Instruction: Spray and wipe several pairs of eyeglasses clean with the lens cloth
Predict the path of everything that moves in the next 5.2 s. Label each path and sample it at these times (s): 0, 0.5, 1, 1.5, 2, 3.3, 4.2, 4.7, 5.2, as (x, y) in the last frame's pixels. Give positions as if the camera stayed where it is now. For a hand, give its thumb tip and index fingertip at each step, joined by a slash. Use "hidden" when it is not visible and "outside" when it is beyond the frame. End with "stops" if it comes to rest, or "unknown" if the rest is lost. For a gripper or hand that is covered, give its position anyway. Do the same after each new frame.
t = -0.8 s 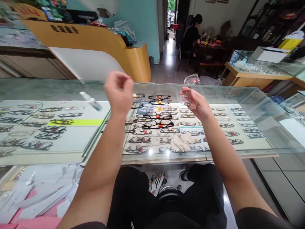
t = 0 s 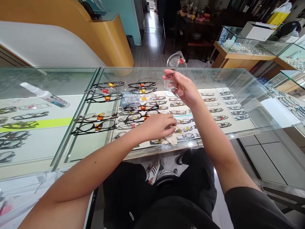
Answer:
clear-framed eyeglasses: (173, 72) (175, 71) (172, 72) (164, 82) (182, 67) (159, 88) (154, 93) (151, 95) (151, 94)
beige lens cloth: (173, 135) (166, 110) (152, 101) (152, 102) (161, 102) (137, 80) (146, 84) (146, 87) (145, 89)
left hand: (174, 128)/(173, 129) (161, 99)/(162, 100) (146, 85)/(152, 87) (153, 96)/(153, 90) (159, 103)/(158, 102) (139, 78)/(139, 75) (149, 89)/(145, 70) (149, 85)/(137, 63) (151, 87)/(150, 92)
right hand: (175, 71)/(164, 73) (177, 70)/(165, 71) (180, 75)/(166, 76) (170, 90)/(157, 91) (190, 70)/(174, 71) (162, 94)/(150, 94) (153, 96)/(146, 103) (148, 100)/(147, 111) (151, 101)/(153, 111)

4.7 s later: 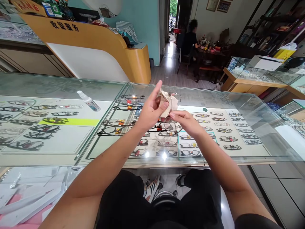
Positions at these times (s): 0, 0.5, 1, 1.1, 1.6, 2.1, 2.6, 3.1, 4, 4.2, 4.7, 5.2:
beige lens cloth: (167, 104) (167, 105) (166, 106) (167, 105) (166, 108) (167, 108) (168, 106) (169, 105) (149, 124) (152, 129) (168, 123) (166, 124)
left hand: (170, 102)/(162, 85) (172, 104)/(168, 107) (169, 98)/(168, 108) (170, 102)/(169, 106) (170, 101)/(168, 109) (170, 102)/(168, 106) (171, 102)/(168, 105) (168, 98)/(171, 105) (158, 103)/(159, 111) (160, 104)/(160, 109) (172, 118)/(165, 121) (174, 111)/(169, 119)
right hand: (169, 114)/(165, 122) (170, 115)/(169, 123) (167, 115)/(161, 122) (170, 111)/(164, 120) (173, 111)/(167, 121) (172, 110)/(166, 121) (173, 109)/(166, 119) (173, 109)/(166, 119) (179, 119)/(168, 115) (179, 120)/(167, 117) (181, 111)/(175, 106) (173, 109)/(171, 112)

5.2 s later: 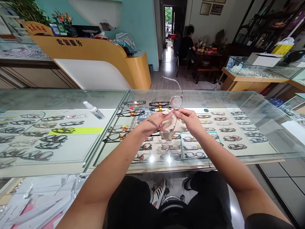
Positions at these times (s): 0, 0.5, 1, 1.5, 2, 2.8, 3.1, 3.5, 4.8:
clear-framed eyeglasses: (175, 111) (175, 110) (175, 110) (175, 109) (177, 109) (176, 109) (176, 108) (172, 107) (191, 86)
beige lens cloth: (168, 127) (172, 126) (173, 128) (174, 123) (173, 123) (172, 122) (173, 121) (171, 122) (164, 114)
left hand: (175, 114)/(171, 122) (175, 115)/(173, 121) (180, 121)/(177, 119) (181, 118)/(176, 116) (177, 114)/(176, 114) (179, 115)/(176, 114) (178, 115)/(176, 116) (174, 111)/(171, 118) (159, 101)/(166, 100)
right hand: (173, 112)/(172, 115) (175, 111)/(172, 111) (175, 111)/(173, 114) (176, 110)/(175, 113) (177, 109)/(177, 112) (175, 111)/(175, 113) (177, 109)/(175, 111) (178, 110)/(179, 111) (191, 102)/(188, 102)

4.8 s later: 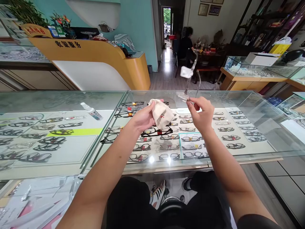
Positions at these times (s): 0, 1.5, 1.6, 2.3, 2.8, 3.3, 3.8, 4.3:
clear-framed eyeglasses: (187, 86) (174, 108) stops
beige lens cloth: (162, 114) (172, 118) (170, 118) (170, 118) (170, 119) (172, 119) (167, 118) (166, 117)
left hand: (156, 101)/(163, 100) (175, 112)/(171, 122) (175, 111)/(172, 123) (179, 119)/(177, 115) (179, 118)/(177, 115) (174, 113)/(175, 117) (171, 110)/(173, 118) (174, 112)/(173, 114)
right hand: (188, 102)/(185, 102) (175, 109)/(177, 112) (174, 109)/(176, 113) (175, 108)/(177, 113) (175, 109)/(175, 112) (176, 108)/(176, 112) (175, 109)/(175, 112) (174, 111)/(174, 113)

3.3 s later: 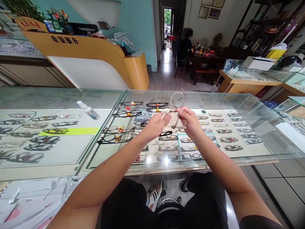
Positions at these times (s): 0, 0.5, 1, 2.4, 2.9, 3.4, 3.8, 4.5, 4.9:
clear-framed eyeglasses: (175, 109) (175, 109) (174, 110) (178, 107) (188, 107) (162, 128) (154, 137) (153, 139) (159, 131)
beige lens cloth: (172, 120) (167, 119) (167, 118) (168, 117) (160, 119) (153, 126) (144, 132) (150, 129) (154, 125)
left hand: (175, 115)/(175, 119) (171, 112)/(173, 120) (175, 114)/(173, 115) (168, 107)/(170, 117) (159, 100)/(161, 110) (162, 110)/(158, 120) (155, 122)/(151, 127) (160, 118)/(159, 123) (161, 120)/(160, 122)
right hand: (177, 109)/(177, 113) (175, 111)/(175, 114) (174, 113)/(174, 115) (178, 108)/(179, 110) (178, 115)/(176, 114) (168, 130)/(158, 130) (161, 138)/(156, 137) (159, 142)/(154, 139) (164, 132)/(158, 131)

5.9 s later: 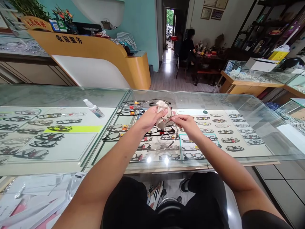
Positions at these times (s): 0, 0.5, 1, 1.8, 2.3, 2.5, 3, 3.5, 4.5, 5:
clear-framed eyeglasses: (172, 119) (173, 119) (173, 120) (173, 118) (175, 118) (173, 119) (174, 119) (182, 110) (196, 99) (191, 103)
beige lens cloth: (163, 113) (165, 116) (165, 119) (166, 117) (168, 112) (168, 115) (167, 113) (166, 111) (198, 141) (198, 141)
left hand: (172, 111)/(171, 113) (172, 116)/(170, 112) (173, 118)/(170, 116) (174, 115)/(168, 114) (173, 114)/(170, 109) (173, 111)/(168, 112) (174, 113)/(170, 109) (167, 102)/(168, 107) (182, 127)/(182, 114) (178, 119)/(179, 111)
right hand: (171, 118)/(171, 123) (173, 117)/(171, 120) (173, 118)/(171, 122) (172, 117)/(171, 121) (173, 116)/(173, 120) (172, 117)/(170, 121) (173, 115)/(172, 120) (184, 106)/(182, 111) (199, 98)/(196, 101) (194, 100)/(191, 103)

